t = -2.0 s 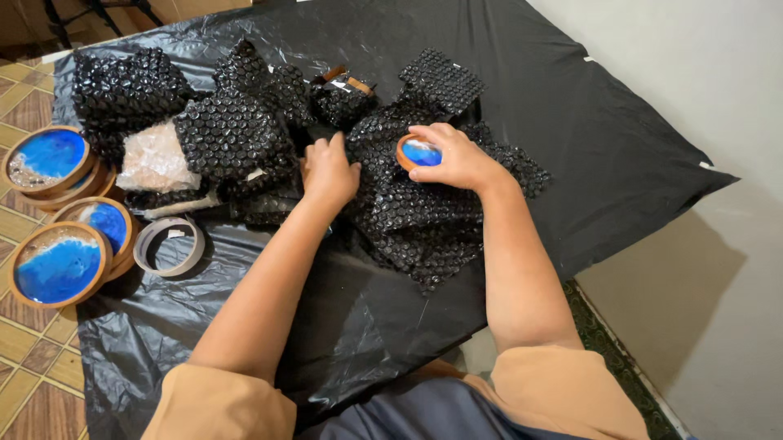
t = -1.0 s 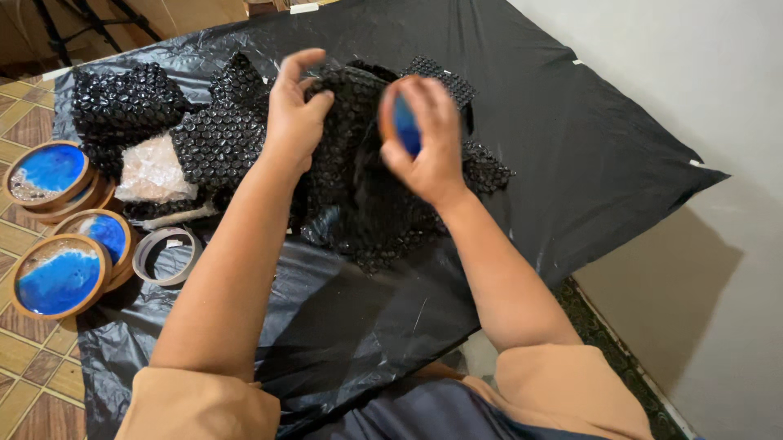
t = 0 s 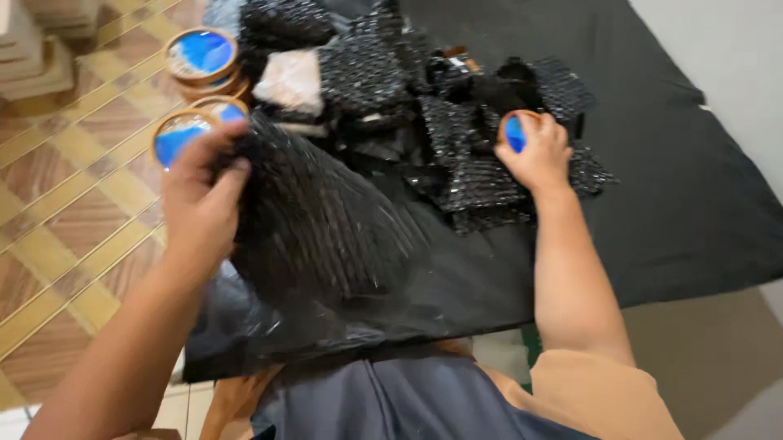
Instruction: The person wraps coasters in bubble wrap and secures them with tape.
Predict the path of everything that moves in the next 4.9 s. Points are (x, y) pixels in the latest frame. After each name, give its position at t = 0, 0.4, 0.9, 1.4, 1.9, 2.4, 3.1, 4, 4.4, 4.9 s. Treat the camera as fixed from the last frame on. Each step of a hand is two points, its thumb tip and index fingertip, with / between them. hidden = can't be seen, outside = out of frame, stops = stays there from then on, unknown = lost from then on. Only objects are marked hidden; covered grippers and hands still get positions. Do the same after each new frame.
small wooden coaster with blue resin: (520, 132) (517, 135) (537, 129) (350, 209) (316, 224) (355, 182) (479, 118) (476, 126) stops
black bubble wrap sheet: (321, 214) (299, 249) (314, 235) (333, 249) (344, 247) (356, 239) (361, 237) (336, 246) (344, 245) (327, 254)
large wooden coaster with blue resin: (186, 138) (186, 138) (186, 138) (186, 138) (186, 138) (186, 138) (186, 138) (194, 157) (198, 144) (337, 207)
left hand: (247, 164)/(241, 122) (339, 304)/(348, 302) (359, 271)/(346, 234) (369, 271)/(372, 236) (318, 251)/(327, 218) (341, 264)/(332, 204) (338, 261)/(332, 202) (247, 181)/(155, 130) (241, 158)/(138, 118) (360, 252)/(321, 174)
right hand: (501, 148)/(517, 118) (497, 149)/(516, 117) (520, 137)/(552, 107) (351, 260)/(333, 190) (316, 272)/(297, 208) (378, 175)/(350, 132) (465, 135)/(483, 103) (350, 215)/(347, 196) (351, 212)/(346, 183) (376, 166)/(316, 193)

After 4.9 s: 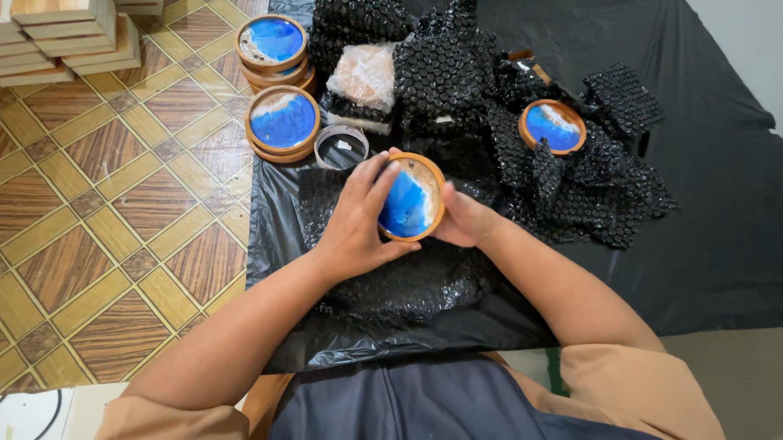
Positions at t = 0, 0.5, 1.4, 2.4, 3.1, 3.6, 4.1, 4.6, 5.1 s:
black bubble wrap sheet: (394, 247) (394, 247) (391, 250) (407, 252) (398, 240) (401, 241) (387, 241) (387, 242) (378, 242)
large wooden coaster with blue resin: (406, 198) (410, 190) (399, 222) (407, 219) (398, 225) (402, 226) (406, 229) (403, 231) (396, 227)
left hand: (421, 246)/(399, 164) (398, 219)/(374, 157) (324, 169)/(321, 167) (400, 256)/(372, 197) (399, 241)/(389, 191) (393, 236)/(385, 191) (390, 237)/(386, 188) (392, 236)/(421, 216) (392, 240)/(396, 238)
right hand: (453, 160)/(387, 182) (397, 248)/(398, 148) (394, 279)/(374, 204) (456, 158)/(468, 166) (406, 259)/(418, 245) (462, 238)/(462, 212) (458, 194)/(440, 206) (463, 223)/(445, 232) (410, 200)/(406, 189)

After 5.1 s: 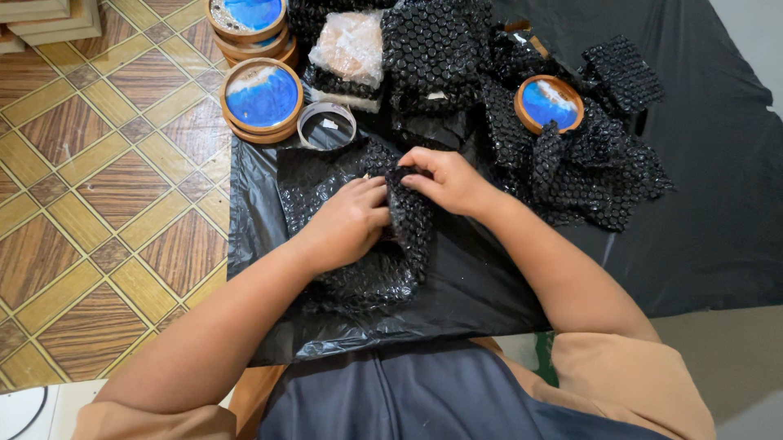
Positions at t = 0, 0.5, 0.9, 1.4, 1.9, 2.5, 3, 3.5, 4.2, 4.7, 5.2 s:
black bubble wrap sheet: (367, 226) (365, 225) (359, 235) (360, 235) (377, 237) (381, 238) (384, 237) (376, 239) (389, 249) stops
roll of clear tape: (327, 126) (327, 126) (327, 126) (327, 126) (327, 126) (327, 126) (327, 126) (332, 121) (394, 176) (387, 182) (392, 194)
left hand: (382, 224)/(387, 221) (367, 225)/(382, 212) (301, 162)/(297, 160) (329, 163)/(336, 160) (403, 240)/(400, 231) (403, 256)/(390, 249) (395, 211)/(380, 217) (349, 155)/(344, 154) (399, 211)/(398, 206) (409, 211)/(387, 219) (402, 213)/(395, 203)
right hand: (401, 181)/(397, 169) (396, 180)/(405, 177) (387, 199)/(379, 179) (393, 204)/(375, 176) (408, 205)/(395, 157) (401, 225)/(395, 199) (401, 233)/(396, 199) (398, 233)/(390, 200) (431, 153)/(422, 148) (412, 180)/(412, 177) (412, 180)/(415, 182)

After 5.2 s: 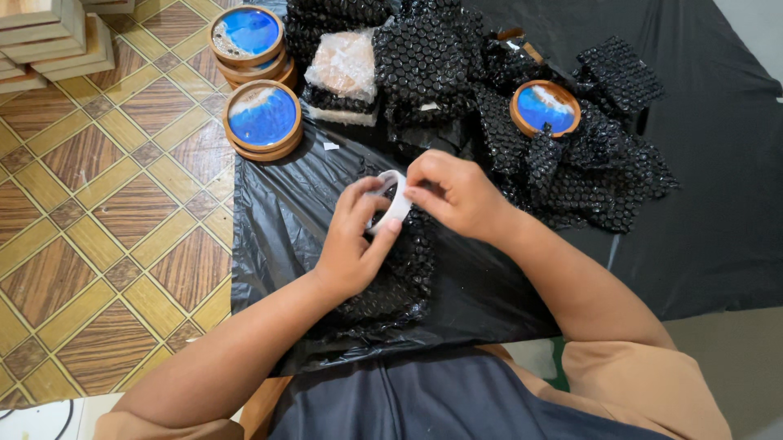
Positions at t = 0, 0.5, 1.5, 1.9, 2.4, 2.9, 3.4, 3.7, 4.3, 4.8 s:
black bubble wrap sheet: (389, 257) (389, 251) (383, 278) stops
roll of clear tape: (387, 203) (395, 170) (399, 193) (395, 155) (361, 168) (364, 168) (360, 169) (362, 160) (360, 164) (341, 142)
left hand: (396, 221)/(390, 211) (399, 241)/(362, 167) (396, 203)/(381, 198) (400, 173)/(391, 143) (391, 168)/(391, 157) (385, 165)/(387, 166) (393, 180)/(395, 179) (399, 182)/(401, 180) (394, 173)/(395, 169) (362, 147)/(362, 137)
right hand: (405, 188)/(408, 190) (436, 142)/(436, 144) (434, 149)/(435, 151) (428, 154)/(429, 160) (408, 172)/(401, 166) (409, 166)/(401, 154) (406, 169)/(405, 176) (414, 158)/(408, 167) (403, 160)/(404, 161) (432, 142)/(423, 139)

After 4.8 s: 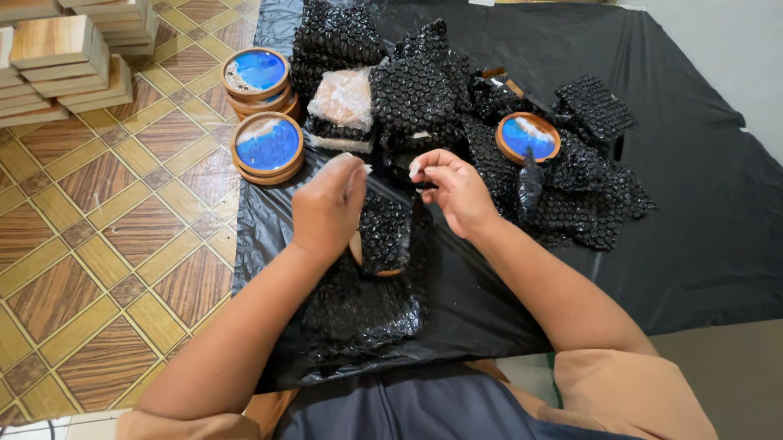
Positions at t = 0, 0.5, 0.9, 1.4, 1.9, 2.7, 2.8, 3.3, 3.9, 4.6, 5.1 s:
black bubble wrap sheet: (373, 269) (373, 269) (373, 269) (371, 262) (366, 264) (387, 266) (387, 266) (391, 262) (387, 258) (386, 266) (387, 270)
roll of clear tape: (343, 167) (302, 156) (306, 148) (315, 164) stops
strip of clear tape with white tip: (394, 172) (360, 174) (362, 179) (369, 181) (366, 181) (370, 178) (370, 178) (392, 216) (397, 221) stops
left hand: (362, 172)/(362, 163) (310, 154)/(296, 104) (329, 162)/(343, 141) (348, 170)/(318, 202) (346, 210)/(339, 216) (411, 274)/(397, 248) (408, 272)/(398, 246) (403, 287)/(402, 247) stops
right hand: (425, 169)/(417, 166) (396, 194)/(389, 188) (387, 202)/(380, 195) (400, 206)/(389, 181) (397, 239)/(380, 177) (396, 231)/(386, 172) (397, 231)/(384, 174) (398, 208)/(394, 212) (401, 216)/(399, 218) (408, 222)/(410, 218) (408, 223)/(408, 219)

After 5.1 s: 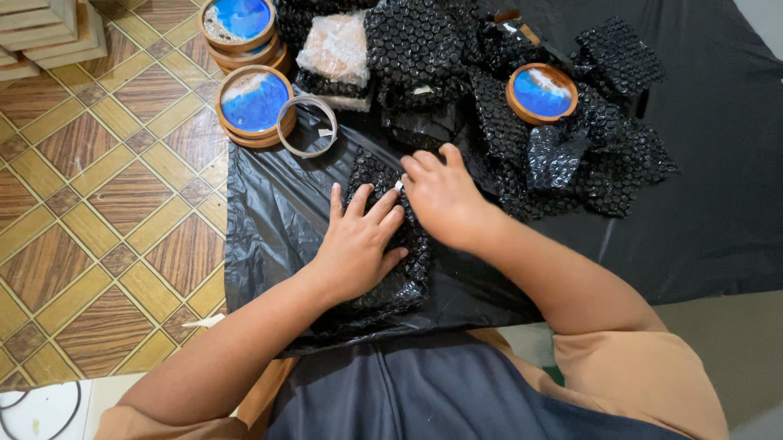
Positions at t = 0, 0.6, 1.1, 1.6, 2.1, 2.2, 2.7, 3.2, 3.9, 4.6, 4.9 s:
strip of clear tape with white tip: (399, 186) (397, 185) (399, 183) (399, 185) (397, 185) (396, 184) (399, 182) (400, 182) (395, 188) (407, 164) (405, 167)
left hand: (401, 256)/(399, 215) (401, 254)/(398, 215) (400, 253)/(398, 215) (401, 254)/(398, 213) (397, 223)/(395, 198) (396, 225)/(396, 209) (360, 182)/(357, 185) (396, 227)/(393, 180) (396, 234)/(402, 206) (401, 235)/(402, 205) (400, 233)/(406, 199)
right hand: (407, 186)/(407, 182) (419, 176)/(408, 184) (427, 161)/(406, 164) (421, 166)/(403, 175) (407, 173)/(401, 170) (399, 182)/(397, 171) (405, 160)/(399, 148) (409, 179)/(405, 175) (397, 187)/(403, 182) (410, 158)/(407, 158) (407, 163)/(404, 162)

